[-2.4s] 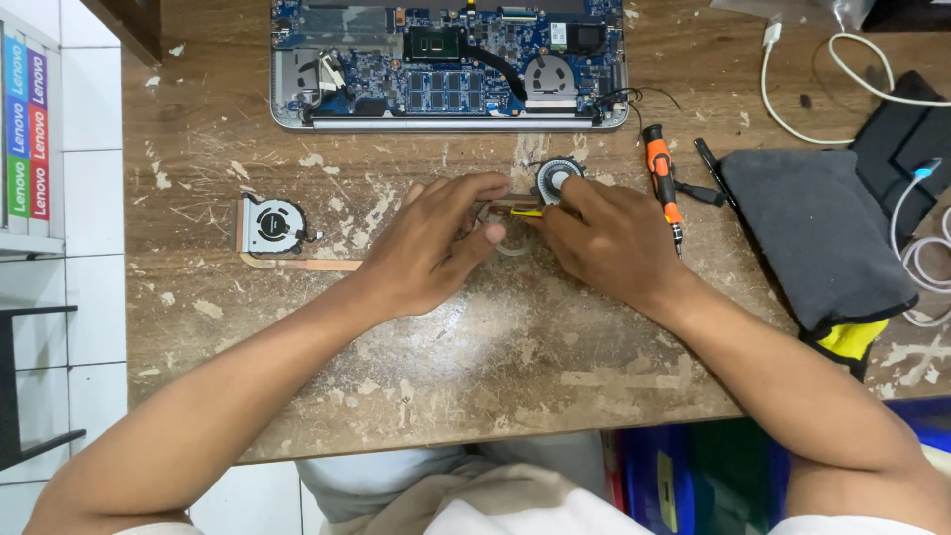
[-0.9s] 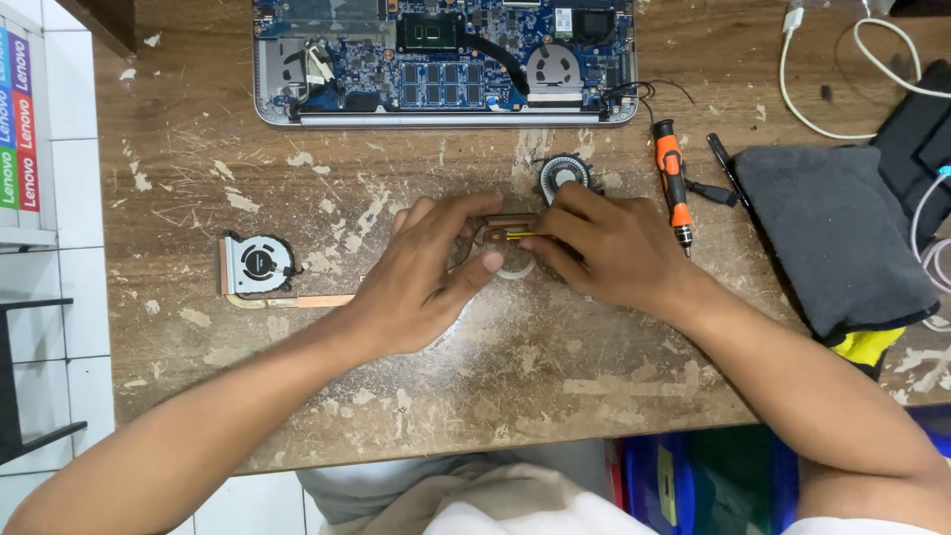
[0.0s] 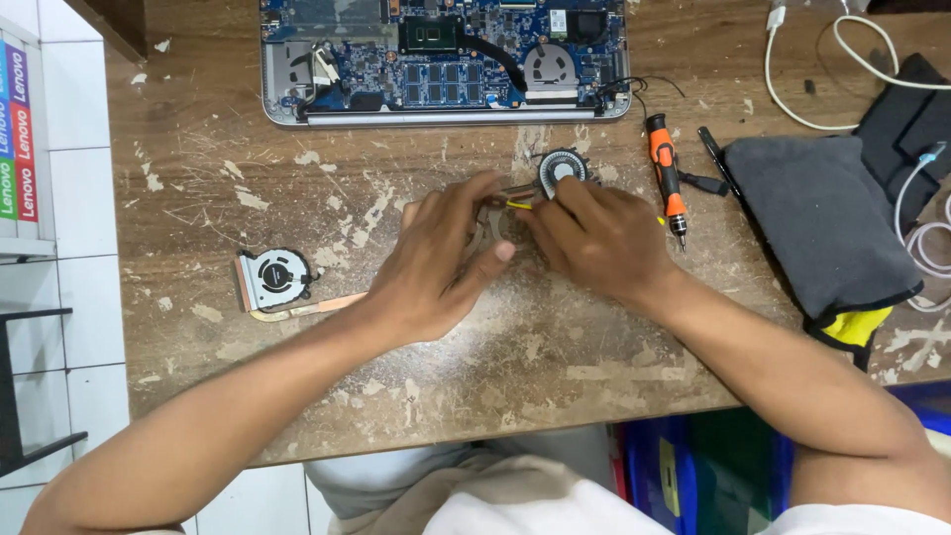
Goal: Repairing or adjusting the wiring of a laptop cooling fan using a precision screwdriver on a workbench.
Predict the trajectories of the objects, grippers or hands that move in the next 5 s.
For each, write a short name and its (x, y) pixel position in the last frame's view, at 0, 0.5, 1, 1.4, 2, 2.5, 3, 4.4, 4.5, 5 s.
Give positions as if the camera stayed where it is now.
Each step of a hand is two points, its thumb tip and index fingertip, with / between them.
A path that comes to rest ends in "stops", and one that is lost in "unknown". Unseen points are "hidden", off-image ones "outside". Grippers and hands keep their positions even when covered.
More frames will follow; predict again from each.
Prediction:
thin yellow precision tool: (523, 207) (536, 217) (530, 214) (512, 214) (500, 226) (542, 234) (520, 224) stops
silver cooling fan with copper heat pipe: (275, 278) (274, 267) (276, 267) (252, 275) (236, 276) stops
left hand: (511, 246)/(499, 178) (501, 245)/(498, 184) (521, 270)/(512, 187) (510, 267)/(494, 177) (489, 265)/(493, 212) (489, 259)/(496, 210) (487, 259)/(495, 211) (497, 269)/(498, 211) stops
right hand: (536, 209)/(550, 222) (538, 218)/(563, 217) (537, 212)/(560, 223) (519, 215)/(542, 222) (522, 234)/(521, 234) (536, 242)/(544, 244) (539, 233)/(541, 236) (527, 226)/(547, 222) stops

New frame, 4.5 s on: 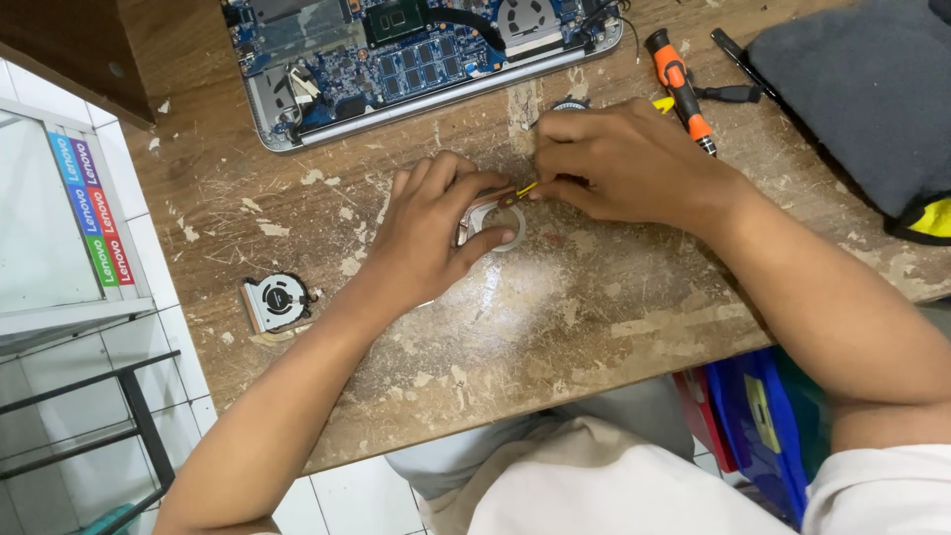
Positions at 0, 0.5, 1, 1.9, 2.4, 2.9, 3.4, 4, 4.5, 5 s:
thin yellow precision tool: (530, 189) (524, 189) (513, 191) (493, 200) (485, 206) (547, 186) (552, 183) (544, 175) (543, 171) (533, 176)
right hand: (534, 188)/(554, 179) (529, 189)/(548, 180) (519, 187)/(550, 185) (506, 200)/(520, 201) (498, 208)/(513, 202) (533, 200)/(543, 183) (541, 197)/(543, 184) (544, 191)/(550, 174) (540, 182)/(552, 173) (540, 186)/(541, 182)

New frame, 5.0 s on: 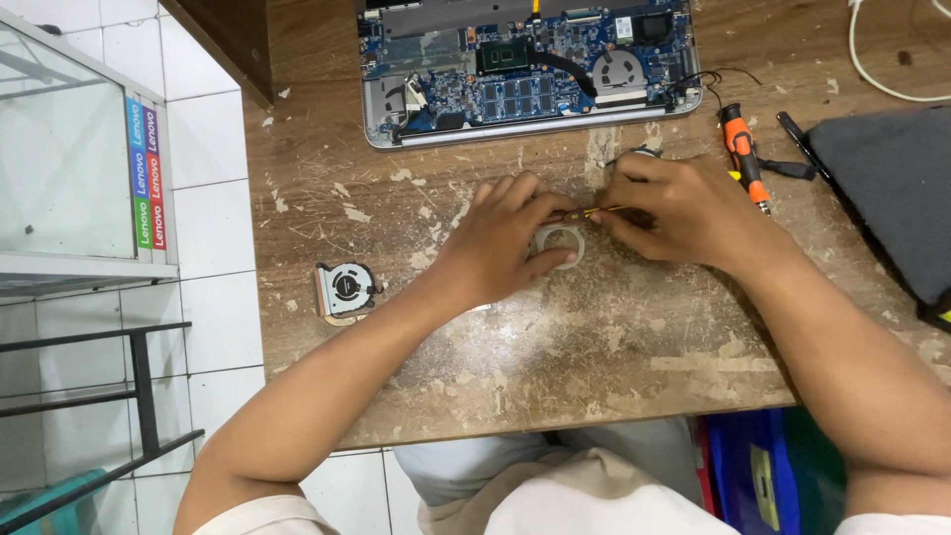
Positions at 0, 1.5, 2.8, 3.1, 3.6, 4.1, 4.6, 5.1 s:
thin yellow precision tool: (600, 210) (568, 220) (598, 212) (620, 206) (612, 216) (593, 217) (575, 222) (557, 227)
left hand: (566, 256)/(568, 211) (569, 260)/(570, 201) (564, 262)/(567, 195) (558, 245)/(564, 205) (551, 237)/(563, 213) (552, 238)/(564, 218) (555, 256)/(562, 219) (558, 260)/(559, 217)
right hand: (605, 220)/(606, 216) (577, 227)/(586, 225) (595, 222)/(605, 218) (613, 218)/(617, 210) (617, 225)/(625, 216) (605, 224)/(616, 224) (588, 225)/(599, 228) (576, 231)/(583, 232)

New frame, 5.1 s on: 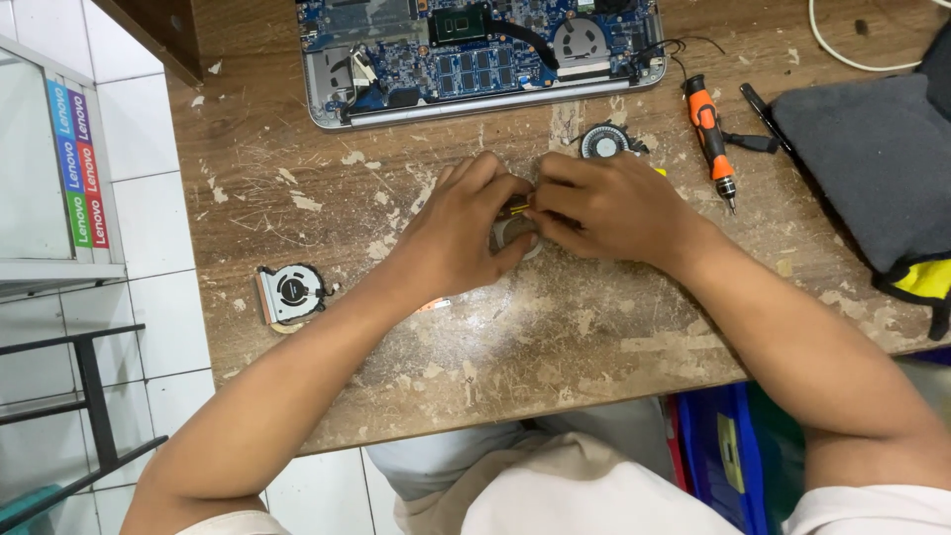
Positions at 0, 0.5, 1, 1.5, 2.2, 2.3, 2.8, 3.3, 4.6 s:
thin yellow precision tool: (523, 208) (508, 215) (510, 218) (510, 216) (523, 212) (524, 212) (531, 209) (545, 205) (610, 178)
silver cooling fan with copper heat pipe: (293, 293) (293, 293) (292, 292) (296, 288) (307, 285) (310, 284) (312, 281) stops
left hand: (525, 243)/(524, 198) (520, 245)/(515, 208) (517, 247)/(506, 217) (520, 246)/(515, 206) (527, 238)/(528, 197) stops
right hand: (542, 212)/(549, 213) (525, 220)/(530, 216) (518, 219)/(520, 220) (524, 221)/(539, 219) (538, 220)/(542, 209) (540, 221)/(542, 210) (544, 218)/(541, 207) (557, 210)/(549, 202) (608, 187)/(609, 181)

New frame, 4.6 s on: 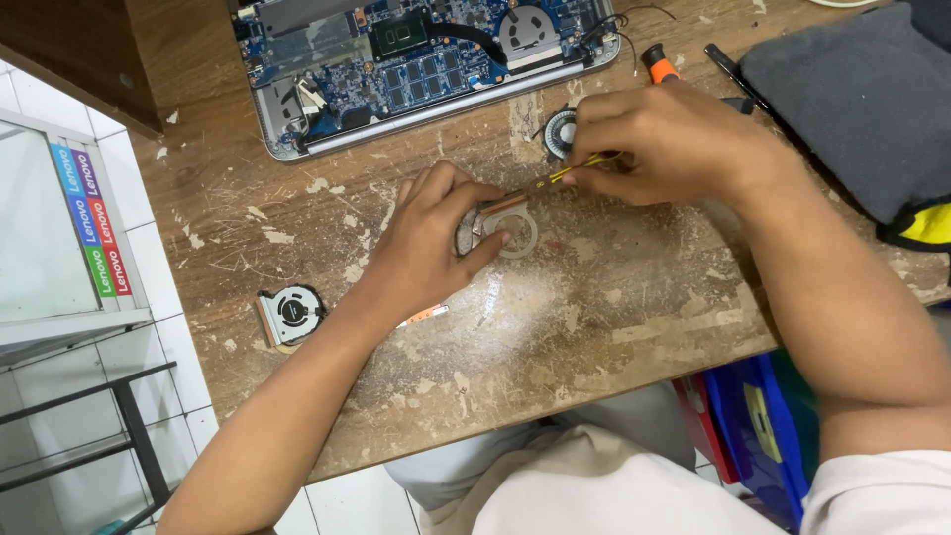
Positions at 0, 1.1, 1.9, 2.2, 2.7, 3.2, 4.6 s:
thin yellow precision tool: (575, 168) (546, 188) (506, 205) (494, 212) (511, 200) (561, 184) (520, 200)
right hand: (575, 177)/(575, 171) (556, 194)/(555, 187) (521, 210)/(523, 204) (512, 214)/(512, 209) (524, 208)/(531, 198) (557, 190)/(570, 185) (535, 204)/(527, 196)

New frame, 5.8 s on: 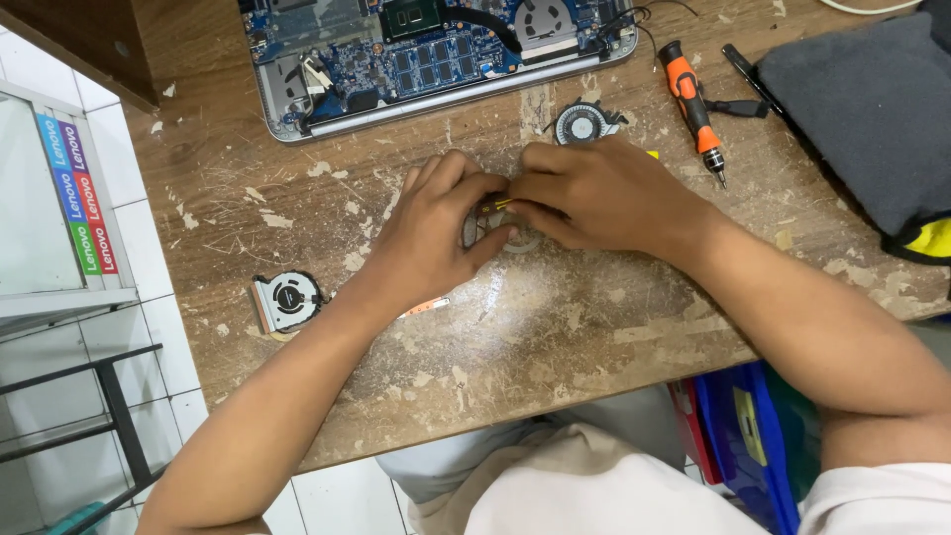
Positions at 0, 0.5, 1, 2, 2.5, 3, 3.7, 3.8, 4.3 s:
thin yellow precision tool: (505, 202) (511, 204) (568, 181) (534, 193) (528, 194) (519, 196) (512, 199) (512, 198) (505, 201)
right hand: (523, 208)/(521, 201) (527, 213)/(525, 202) (565, 187)/(565, 177) (540, 196)/(538, 188) (533, 200)/(541, 187) (529, 201)/(536, 188) (530, 204)/(533, 196) (529, 205)/(531, 199) (522, 208)/(520, 199)

